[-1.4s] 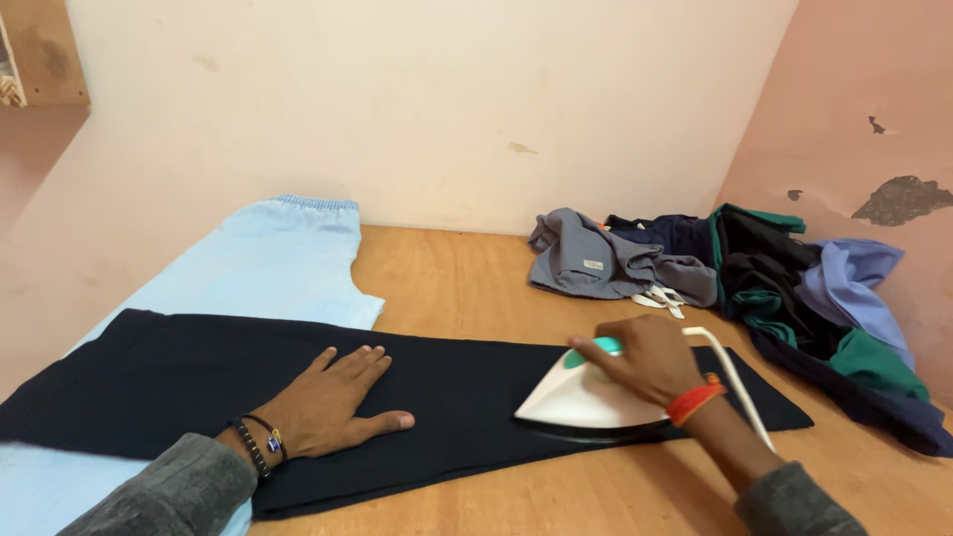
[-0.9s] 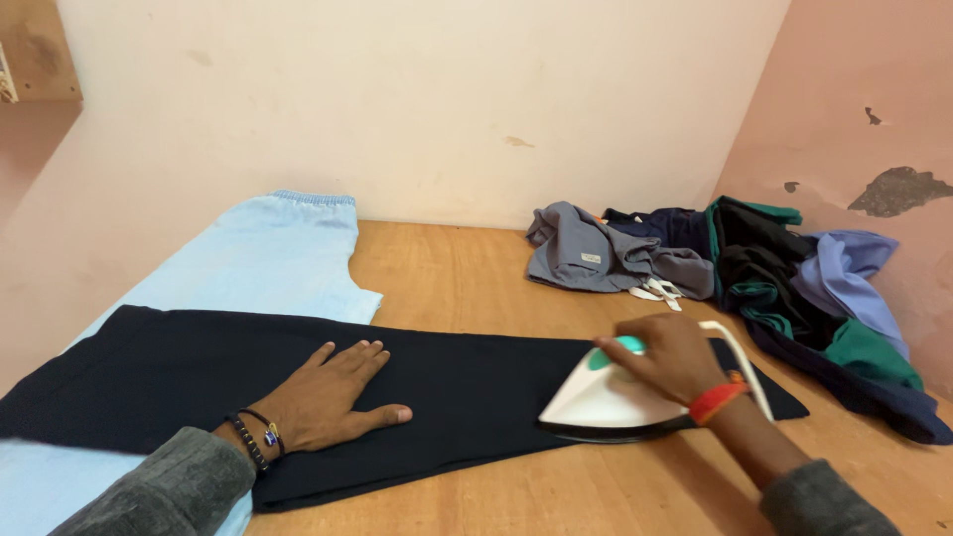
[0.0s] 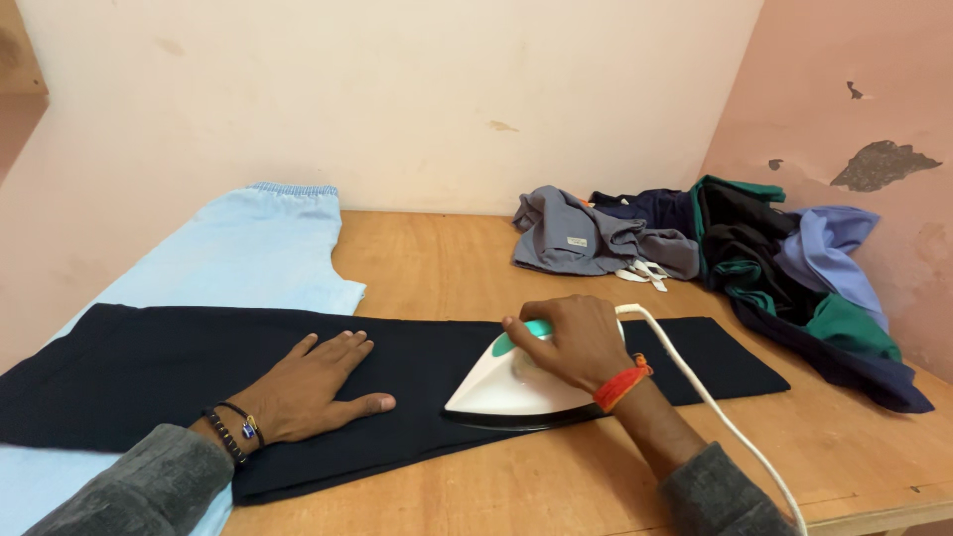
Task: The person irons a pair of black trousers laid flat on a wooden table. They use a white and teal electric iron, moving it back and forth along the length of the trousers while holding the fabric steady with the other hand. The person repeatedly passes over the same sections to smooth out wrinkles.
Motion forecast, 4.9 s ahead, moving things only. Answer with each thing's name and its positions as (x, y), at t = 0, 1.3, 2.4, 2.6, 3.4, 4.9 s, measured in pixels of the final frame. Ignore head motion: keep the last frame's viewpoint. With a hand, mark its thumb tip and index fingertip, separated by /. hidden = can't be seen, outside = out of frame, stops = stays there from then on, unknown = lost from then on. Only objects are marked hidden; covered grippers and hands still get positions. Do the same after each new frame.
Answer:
white and teal electric iron: (529, 378) (552, 386) (526, 393) (512, 394) (509, 396) (605, 365)
right hand: (509, 324)/(527, 328) (535, 323)/(551, 333) (509, 327)/(530, 334) (496, 332)/(520, 340) (490, 332)/(514, 339) (590, 308)/(605, 313)

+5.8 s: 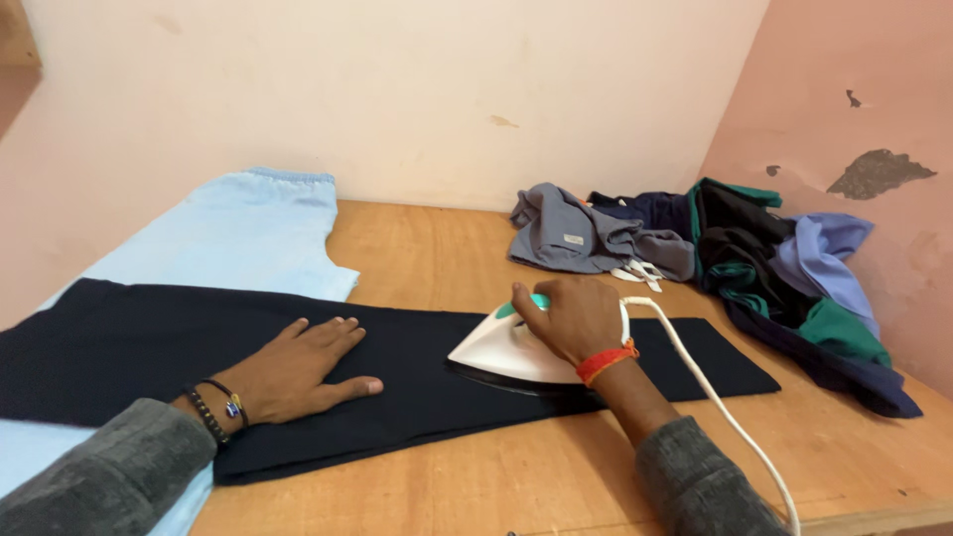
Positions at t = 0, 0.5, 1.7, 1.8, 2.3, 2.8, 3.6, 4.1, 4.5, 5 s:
white and teal electric iron: (532, 348) (586, 333) (576, 319) (560, 318) (545, 318) (638, 340) (689, 364) (681, 377) (562, 390) (609, 372)
left hand: (372, 388)/(353, 332) (371, 383)/(352, 329) (372, 384)/(353, 328) (371, 384)/(352, 328) (371, 383)/(352, 327) (371, 382)/(354, 328) (371, 385)/(352, 330) (372, 389)/(355, 333) (375, 391)/(356, 335) (447, 413)/(422, 354)
right hand: (516, 290)/(536, 299) (575, 276)/(595, 284) (559, 262)/(593, 287) (542, 259)/(577, 285) (531, 266)/(552, 274) (625, 287)/(636, 293) (686, 308)/(697, 310) (672, 320)/(682, 321) (547, 326)/(562, 333) (600, 311)/(612, 320)

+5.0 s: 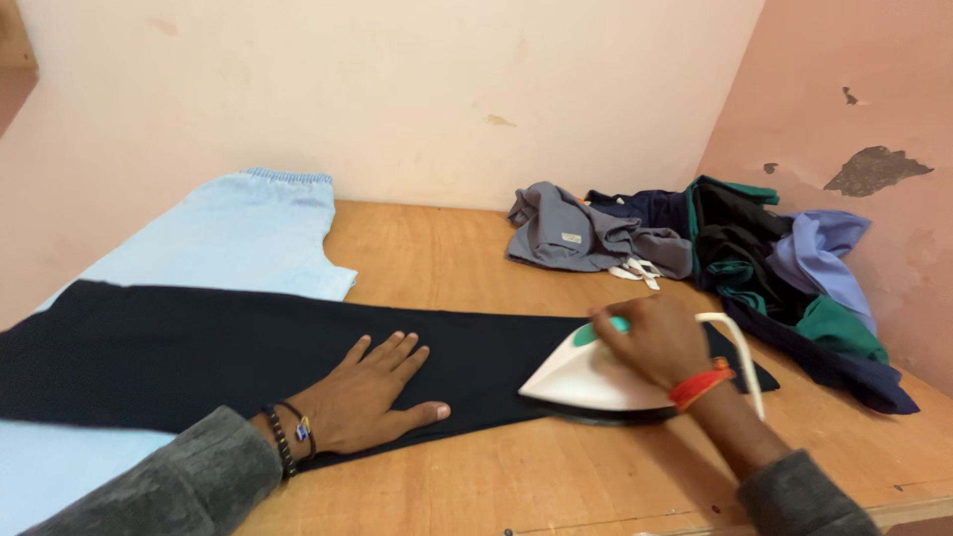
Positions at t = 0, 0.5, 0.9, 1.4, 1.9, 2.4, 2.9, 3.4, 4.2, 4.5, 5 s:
white and teal electric iron: (603, 372) (574, 367) (534, 364) (628, 358) (510, 349) (622, 345) (549, 341) (542, 339) (509, 339) (522, 335) (605, 330)
right hand: (594, 312)/(606, 321) (559, 307)/(579, 313) (518, 300)/(540, 310) (619, 298)/(637, 304) (493, 292)/(516, 308) (616, 286)/(633, 295) (537, 286)/(563, 294) (527, 283)/(551, 290) (495, 283)/(525, 298) (508, 279)/(534, 291) (593, 276)/(614, 281)

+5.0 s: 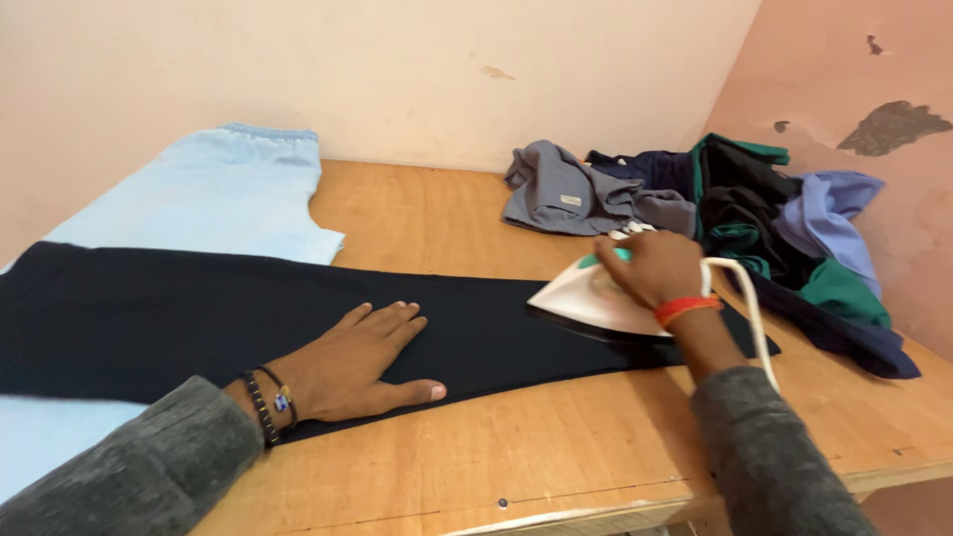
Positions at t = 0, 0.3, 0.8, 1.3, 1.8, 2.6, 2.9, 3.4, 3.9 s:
white and teal electric iron: (608, 299) (517, 288) (569, 280) (662, 290) (634, 309) (681, 334) (595, 349) (650, 331) (584, 319)
right hand: (597, 244)/(618, 249) (497, 232)/(526, 240) (553, 229)/(580, 240) (650, 238)/(674, 248) (622, 258)/(633, 263) (673, 277)/(684, 279) (587, 286)/(596, 295) (640, 272)/(652, 276) (571, 262)/(589, 273)

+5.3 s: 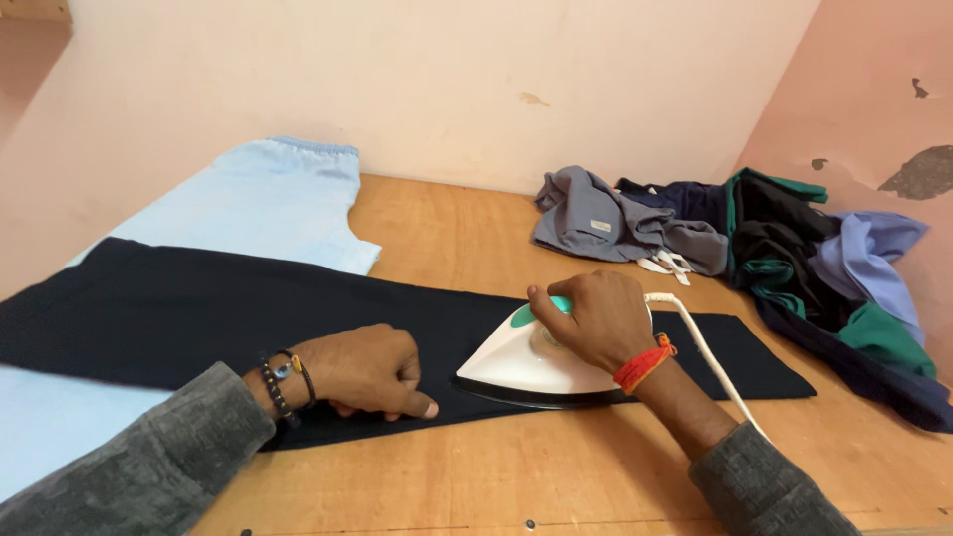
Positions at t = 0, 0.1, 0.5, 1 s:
white and teal electric iron: (541, 356) (532, 352) (501, 357) (473, 364)
left hand: (431, 413)/(380, 412) (424, 420)/(364, 415) (411, 434)/(361, 417) (373, 443)/(323, 421)
right hand: (530, 290)/(548, 302) (522, 287)/(543, 301) (488, 293)/(511, 306) (456, 298)/(481, 314)

